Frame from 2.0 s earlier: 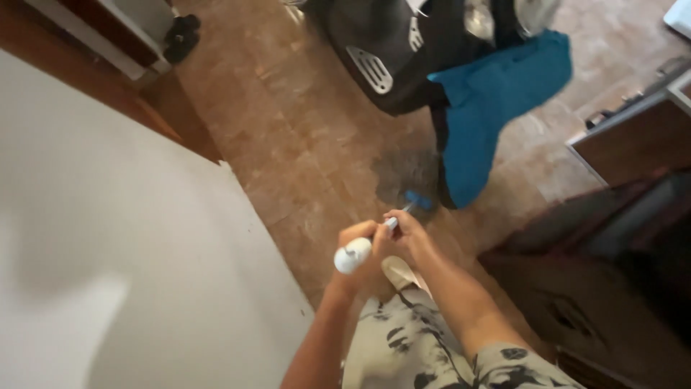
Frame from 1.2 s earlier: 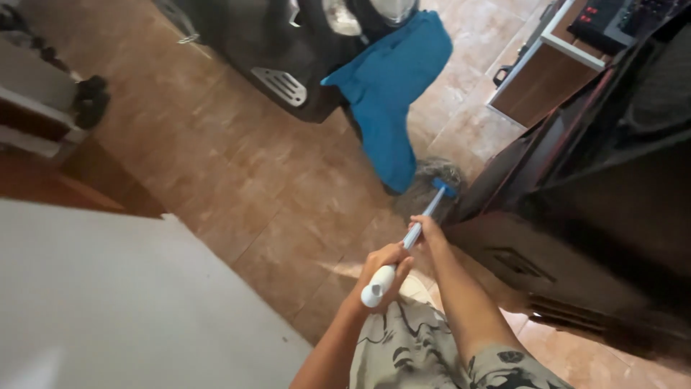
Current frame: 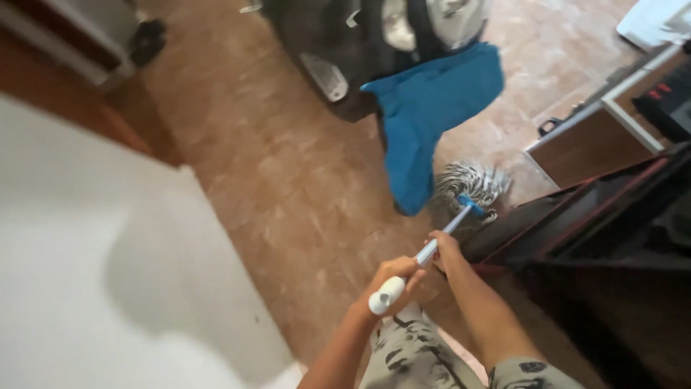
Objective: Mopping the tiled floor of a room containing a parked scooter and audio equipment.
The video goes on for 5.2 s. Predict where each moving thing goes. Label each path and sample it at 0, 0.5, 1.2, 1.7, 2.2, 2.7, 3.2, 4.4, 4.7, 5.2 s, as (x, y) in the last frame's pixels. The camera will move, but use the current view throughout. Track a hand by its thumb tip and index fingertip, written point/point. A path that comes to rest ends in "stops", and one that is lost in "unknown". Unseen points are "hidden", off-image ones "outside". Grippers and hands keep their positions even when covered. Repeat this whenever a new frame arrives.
grey string mop with white handle: (448, 228) (374, 309) (326, 388) (388, 375) outside outside outside outside outside outside
left hand: (422, 275)/(418, 278) outside outside outside outside outside outside outside outside outside
right hand: (431, 231)/(431, 234) (362, 295)/(360, 298) (321, 351)/(325, 353) (378, 337)/(381, 339) (335, 369)/(341, 372) outside (338, 361)/(345, 361) outside outside outside

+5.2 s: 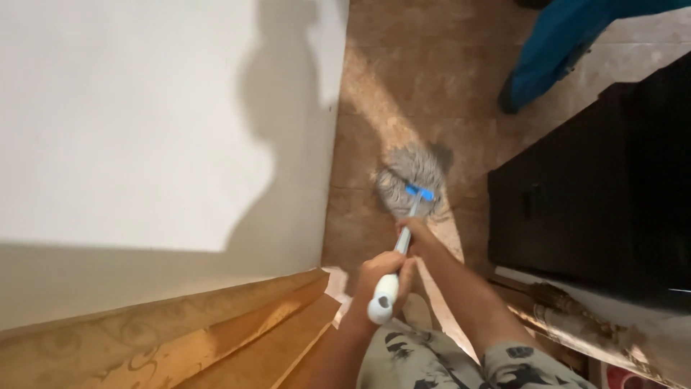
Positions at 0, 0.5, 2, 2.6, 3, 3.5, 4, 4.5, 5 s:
grey string mop with white handle: (411, 216) (427, 263) outside outside outside outside outside outside outside
left hand: (412, 262)/(406, 271) (461, 284)/(440, 297) outside outside outside outside outside outside outside
right hand: (397, 222)/(401, 225) (400, 258)/(394, 263) (433, 370)/(420, 369) (418, 343)/(423, 348) outside outside outside outside outside

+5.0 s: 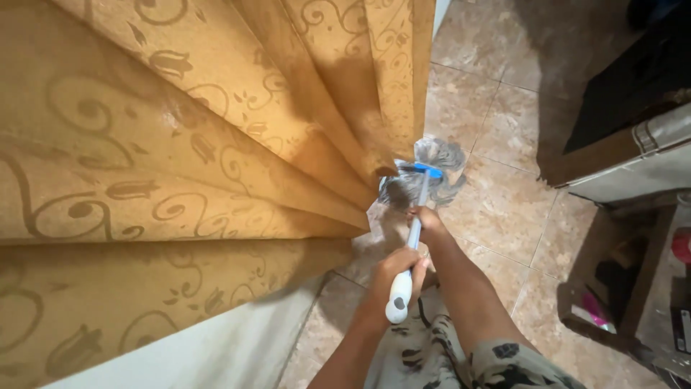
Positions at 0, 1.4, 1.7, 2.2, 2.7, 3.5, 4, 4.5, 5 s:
grey string mop with white handle: (421, 205) (560, 257) (597, 297) (617, 258) (581, 327) outside (423, 346) (420, 306) (346, 370)
left hand: (423, 258)/(418, 263) (621, 320)/(604, 318) (687, 344)/(655, 340) (681, 331)/(665, 333) outside outside outside outside outside
right hand: (408, 207)/(411, 208) (515, 246)/(518, 250) (548, 273)/(542, 273) (560, 245)/(560, 250) (530, 292)/(532, 297) (424, 365)/(421, 371) (411, 305)/(409, 310) (406, 285)/(407, 289) (351, 328)/(351, 332)

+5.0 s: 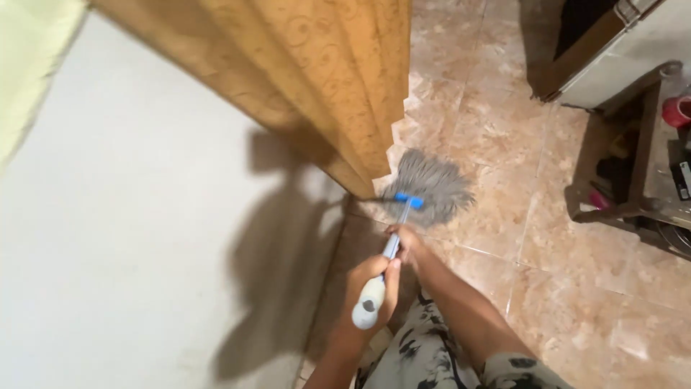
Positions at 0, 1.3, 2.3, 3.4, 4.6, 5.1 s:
grey string mop with white handle: (401, 227) (339, 242) outside (454, 332) (585, 367) (590, 325)
left hand: (399, 260)/(394, 272) (314, 306)/(311, 316) outside outside outside outside
right hand: (388, 227)/(389, 230) (343, 243)/(343, 247) (331, 351)/(322, 359) (418, 316)/(420, 323) (514, 320)/(517, 324) (526, 295)/(528, 299)

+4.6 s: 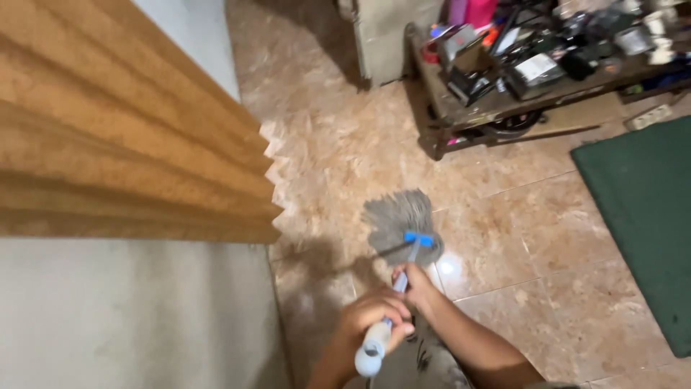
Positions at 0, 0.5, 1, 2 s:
grey string mop with white handle: (408, 265) (409, 232) (426, 259) (521, 229)
left hand: (411, 327)/(397, 322) (437, 337)/(421, 327) (434, 339)/(421, 337) (598, 304)/(577, 299)
right hand: (395, 262)/(398, 264) (401, 237)/(402, 239) (419, 247)/(422, 250) (485, 227)/(493, 232)

